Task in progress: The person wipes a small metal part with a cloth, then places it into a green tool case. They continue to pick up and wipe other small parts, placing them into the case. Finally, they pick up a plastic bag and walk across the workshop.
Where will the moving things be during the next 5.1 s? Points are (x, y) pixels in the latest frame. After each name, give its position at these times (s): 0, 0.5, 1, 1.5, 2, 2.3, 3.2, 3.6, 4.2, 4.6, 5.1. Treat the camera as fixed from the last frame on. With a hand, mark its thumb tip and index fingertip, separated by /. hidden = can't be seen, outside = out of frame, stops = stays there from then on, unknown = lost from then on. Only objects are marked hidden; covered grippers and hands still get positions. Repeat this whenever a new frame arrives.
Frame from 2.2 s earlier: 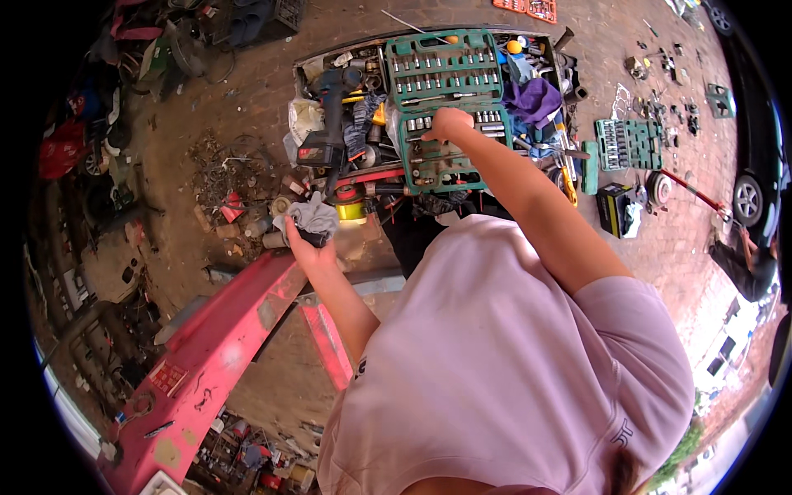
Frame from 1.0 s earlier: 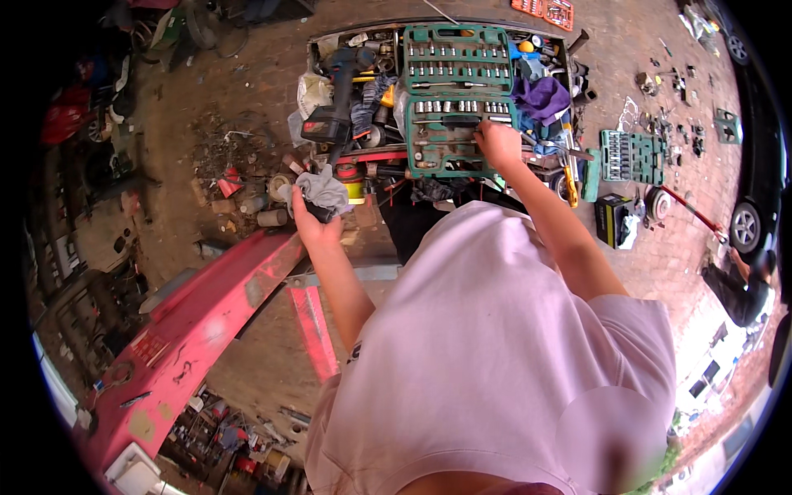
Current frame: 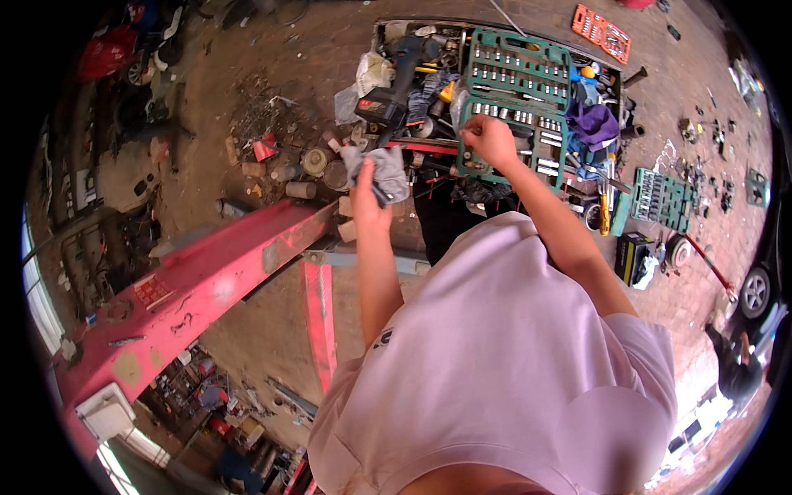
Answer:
grey cloth: (384, 168) (435, 150) (436, 156) (442, 150) (444, 146) (444, 146) (432, 143) (443, 149) (463, 152) (426, 168) (423, 168)
black cylindrical socket: (379, 194) (428, 178) (423, 187) (429, 185) (432, 175) (431, 176) (424, 170) (430, 172) (452, 173) (411, 183) (411, 183)
small silver bit socket: (463, 132) (446, 170) (459, 180) (475, 174) (471, 164) (471, 163) (460, 160) (464, 160) hidden hidden hidden
long silver socket: hidden hidden hidden hidden hidden hidden hidden hidden (500, 146) (558, 95) hidden
left hand: (367, 160)/(374, 155) (450, 183)/(445, 167) (456, 192)/(448, 167) (462, 188)/(453, 164) (468, 178)/(457, 156) (467, 180)/(455, 156) (455, 168)/(445, 149) (460, 171)/(450, 154) (479, 175)/(470, 161) (436, 176)/(428, 166) (434, 174)/(426, 165)
right hand: (464, 136)/(472, 129) (448, 167)/(446, 164) (470, 164)/(468, 170) (490, 165)/(487, 164) unknown

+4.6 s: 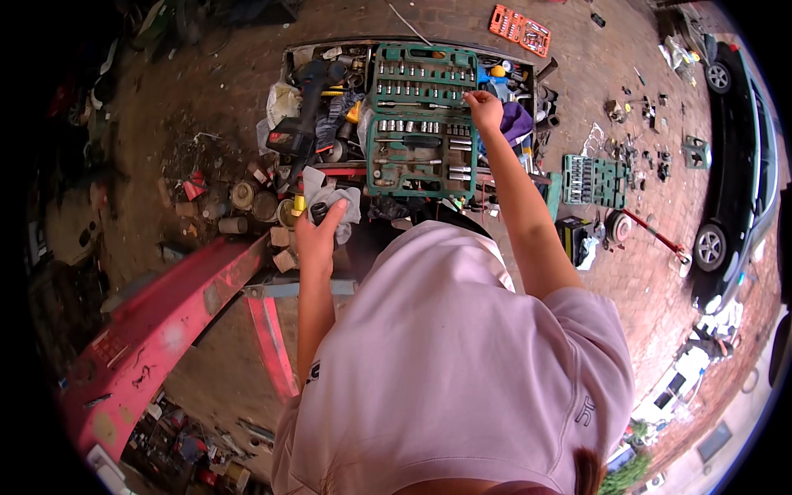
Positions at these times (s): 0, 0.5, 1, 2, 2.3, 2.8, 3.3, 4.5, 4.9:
grey cloth: (332, 196) (329, 196) (326, 194) (338, 189) (340, 205) (361, 191) (359, 187) (348, 174) (341, 174)
black cylindrical socket: (319, 213) (319, 212) (315, 211) (320, 201) (333, 235) (341, 216) (351, 214) (349, 211) (343, 211)
long silver socket: (468, 98) hidden hidden (470, 170) (467, 175) (415, 173) (372, 187) (372, 203) (379, 195)
left hand: (342, 202)/(334, 192) (340, 200)/(332, 192) (338, 201)/(331, 192) (345, 192)/(339, 184) (326, 197)/(331, 189) (309, 186)/(347, 168) (323, 183)/(357, 169) (325, 185)/(343, 165) (323, 182)/(336, 166)
right hand: (464, 94)/(469, 97) (444, 94)/(471, 84) (446, 95)/(485, 91) (483, 160)/(464, 149) (467, 178)/(463, 170) (407, 179)/(409, 176) (372, 199)/(367, 183) (377, 215)/(382, 200) (383, 203)/(382, 193)

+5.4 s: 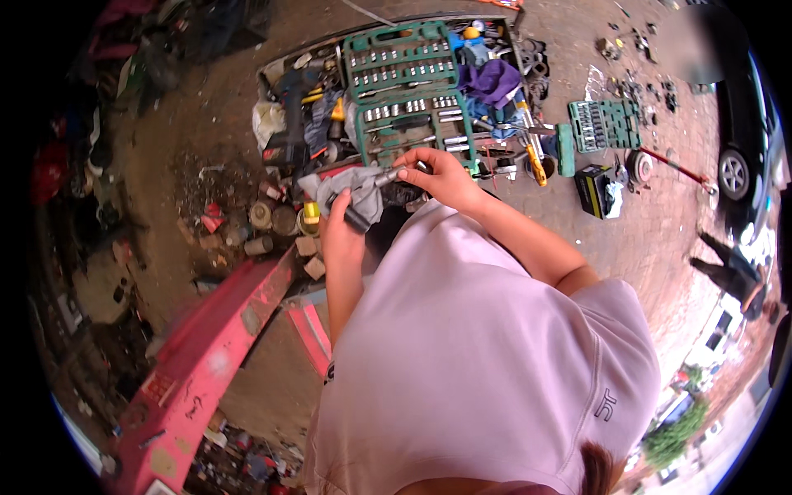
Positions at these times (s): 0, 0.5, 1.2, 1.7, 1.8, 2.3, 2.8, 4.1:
grey cloth: (349, 188) (335, 188) (340, 191) (361, 199) (338, 195) (344, 172) (367, 265) (401, 230)
black cylindrical socket: (351, 215) (332, 213) (347, 215) (371, 212) (375, 209) hidden hidden (407, 240)
small silver bit socket: (381, 181) (536, 117) hidden hidden hidden hidden hidden hidden
long silver socket: (394, 174) (545, 124) (471, 131) (393, 144) hidden hidden hidden hidden
left hand: (343, 191)/(345, 181) (322, 186)/(329, 180) (335, 193)/(338, 185) (355, 199)/(359, 189) (352, 197)/(359, 188) (353, 174)/(364, 167) (358, 281)/(362, 265) (397, 237)/(402, 232)
right hand: (403, 173)/(401, 166) (542, 120)/(545, 123) (549, 104)/(550, 104) (397, 151)/(389, 154) (368, 183)/(359, 185) (363, 183)/(352, 171) (368, 294)/(361, 292) (386, 176)/(387, 174)

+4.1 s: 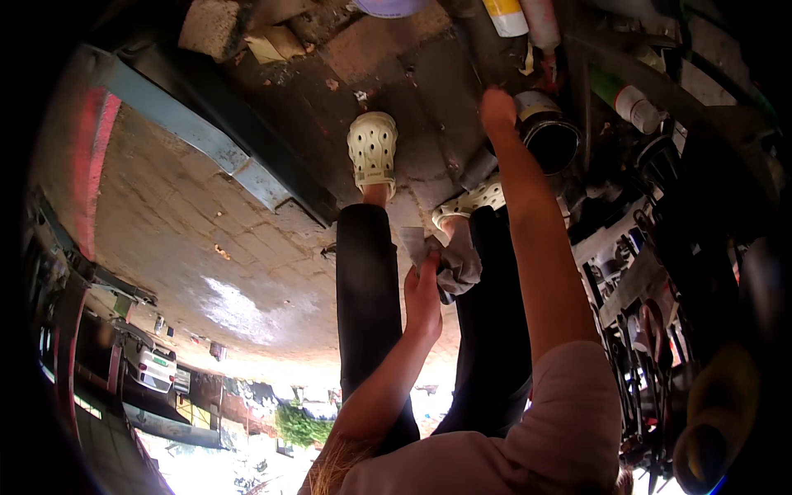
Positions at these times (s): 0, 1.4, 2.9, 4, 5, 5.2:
grey cloth: (453, 259) outside hidden outside hidden hidden
black cylindrical socket: (443, 292) hidden hidden outside hidden hidden
green socket set case: (701, 403) (701, 403) (679, 414) (672, 433) stops
beige tape roll: hidden hidden (729, 373) (732, 337) (710, 443) (709, 449)
left hand: (432, 255)/(441, 252) outside unknown
right hand: (489, 98)/(491, 97) (660, 472)/(672, 460) (656, 421)/(650, 401) (720, 323)/(720, 313) (678, 423)/(675, 392) (678, 428)/(675, 402)

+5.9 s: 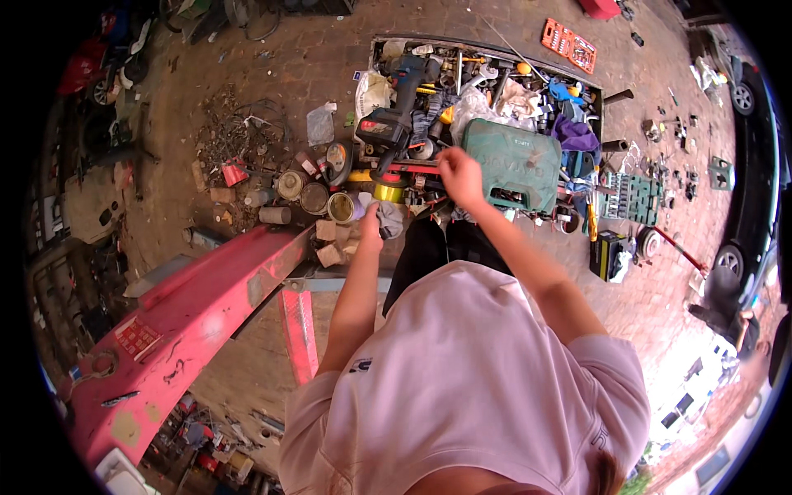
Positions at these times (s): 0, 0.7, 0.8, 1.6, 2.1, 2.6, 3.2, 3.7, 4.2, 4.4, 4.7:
grey cloth: (389, 218) (372, 256) (375, 255) (424, 207) (421, 207) (429, 204) (411, 224) (406, 205) (446, 162) (430, 155) (401, 152)
black cylindrical socket: (384, 231) hidden hidden hidden hidden hidden (405, 249) (402, 231) (438, 185) (424, 174) (399, 171)
green socket set case: (512, 165) (512, 165) (512, 165) (520, 164) (589, 192) (580, 175) stops
translucent plastic bag: (471, 111) (471, 111) (471, 111) (471, 111) (471, 111) (471, 111) (465, 133) (450, 124) (487, 143) stops
left hand: (374, 203)/(380, 205) (356, 245)/(366, 241) (357, 243)/(368, 239) (418, 185)/(423, 188) (412, 186)/(418, 188) (421, 189)/(424, 190) (398, 207)/(403, 207) (397, 187)/(400, 188) (438, 143)/(446, 146) (418, 138)/(430, 138) (387, 138)/(403, 135)
right hand: (441, 160)/(441, 159) (477, 148)/(484, 142) (486, 187)/(485, 190) (517, 191)/(511, 187) (582, 219)/(578, 214) (559, 186)/(549, 184) (466, 148)/(481, 136) (441, 129)/(450, 113) (516, 158)/(508, 141) (518, 176)/(508, 168) (546, 172)/(548, 155)

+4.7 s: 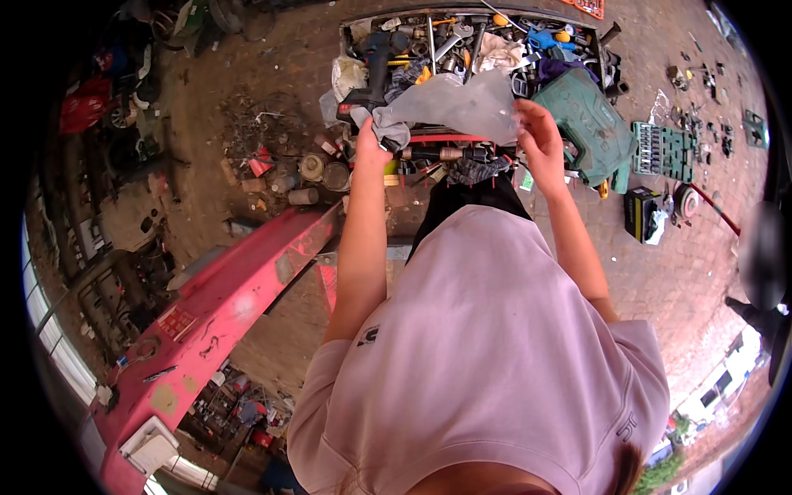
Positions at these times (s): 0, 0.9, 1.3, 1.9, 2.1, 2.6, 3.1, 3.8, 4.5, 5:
grey cloth: (387, 126) (434, 179) (413, 136) (412, 163) (413, 164) (409, 169) (427, 160) (423, 154) (397, 140) (378, 154)
translucent plastic bag: (460, 106) (429, 128) (442, 126) (432, 113) (438, 120) (444, 127) (429, 121) (443, 112) (438, 107) (418, 120)
green-handled pliers: hidden hidden hidden (431, 110) (441, 125) (451, 118) hidden hidden (473, 128) (551, 86)
left hand: (371, 115)/(386, 109) (425, 152)/(433, 150) (415, 115)/(408, 116) (415, 151)/(410, 148) (419, 156)/(414, 152) (413, 162)/(408, 158) (431, 158)/(426, 156) (426, 154)/(421, 150) (397, 132)/(397, 131) (375, 143)/(374, 141)
right hand: (520, 125)/(521, 106) (443, 140)/(468, 146) (384, 91)/(394, 94) (463, 134)/(434, 122) (476, 110)/(465, 103) (522, 120)/(516, 113) (455, 135)/(455, 126) (444, 110)/(435, 97) (502, 107)/(484, 106) (588, 96)/(573, 84)

